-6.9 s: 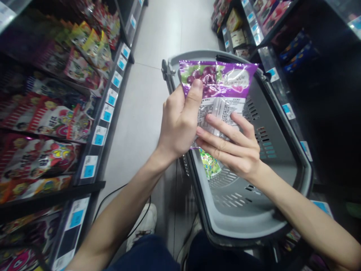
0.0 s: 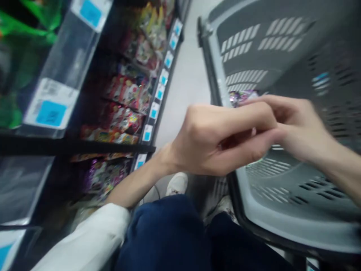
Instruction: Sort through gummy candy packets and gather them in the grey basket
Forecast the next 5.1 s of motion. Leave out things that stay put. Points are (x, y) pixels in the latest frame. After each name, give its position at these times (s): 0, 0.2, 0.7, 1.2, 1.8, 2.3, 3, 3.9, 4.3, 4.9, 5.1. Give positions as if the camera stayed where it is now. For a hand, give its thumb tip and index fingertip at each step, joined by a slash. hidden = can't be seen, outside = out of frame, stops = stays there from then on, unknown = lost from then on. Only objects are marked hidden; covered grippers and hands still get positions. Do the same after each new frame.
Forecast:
grey shopping basket: (293, 128) (293, 128) (289, 138) (272, 134) (265, 131) (261, 126) (262, 126) (269, 128) (277, 132) stops
purple grape gummy packet: (248, 96) (248, 96) (248, 96) (248, 96) (248, 96) (248, 96) (262, 91) (266, 54) hidden hidden hidden
left hand: (276, 119)/(262, 134) (298, 121)/(285, 128) (269, 146)/(260, 152) (257, 168)/(260, 173) (259, 168)/(260, 176) (258, 169)/(259, 176) (259, 171)/(257, 176) (269, 151)/(258, 156) (271, 113)/(282, 86) unknown
right hand: (250, 117)/(244, 108) (283, 92)/(281, 83) (248, 127)/(251, 115) (223, 130)/(215, 111) (248, 142)/(243, 139) unknown

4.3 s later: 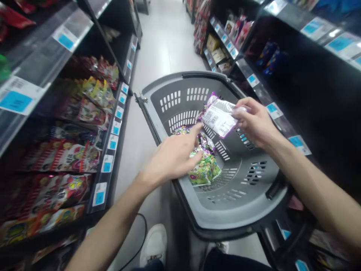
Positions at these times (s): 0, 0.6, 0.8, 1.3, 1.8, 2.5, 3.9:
purple grape gummy packet: (219, 117) outside (337, 76) (293, 59) (282, 65) (285, 70) (203, 69)
left hand: (200, 149)/(201, 131) (331, 53)/(309, 51) (322, 52)/(305, 48) (274, 42)/(261, 41) (272, 44)/(252, 45) (274, 45)/(257, 46) (227, 22)/(235, 27)
right hand: (231, 116)/(234, 110) (261, 114)/(267, 111) (255, 126)/(252, 116) (254, 109)/(243, 120) (250, 110)/(240, 122) (251, 114)/(241, 125) (226, 144)/(218, 145)

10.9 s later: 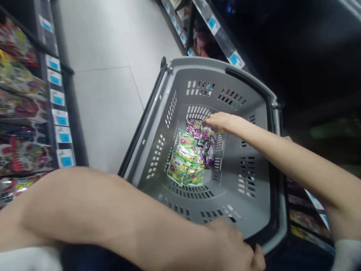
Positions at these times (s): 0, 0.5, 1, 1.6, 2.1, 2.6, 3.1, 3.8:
grey shopping basket: (206, 154) (210, 152) (210, 154) (212, 153) (213, 165) stops
green apple gummy packet: (187, 143) (187, 143) (187, 147) (189, 148) (187, 137) (210, 97) (213, 88) (212, 90)
left hand: (238, 265)/(258, 252) (242, 267)/(249, 259) outside/(245, 259) (228, 268)/(245, 257) (241, 124)/(248, 122) (211, 85)/(207, 77) unknown
right hand: (214, 128)/(206, 128) (203, 156)/(192, 152) (198, 156)/(187, 155) (200, 159)/(194, 159) (192, 143)/(188, 137) (213, 75)/(215, 72) (226, 56)/(228, 54) (221, 64)/(222, 63)

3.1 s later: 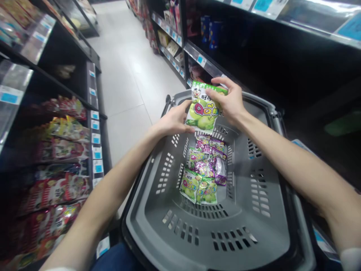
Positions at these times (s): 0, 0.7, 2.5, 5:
green apple gummy packet: (204, 108) (204, 111) (204, 115) (203, 96)
right hand: (203, 86)/(209, 81) (203, 91)/(207, 89) (214, 94)/(208, 94) (216, 85)/(219, 81)

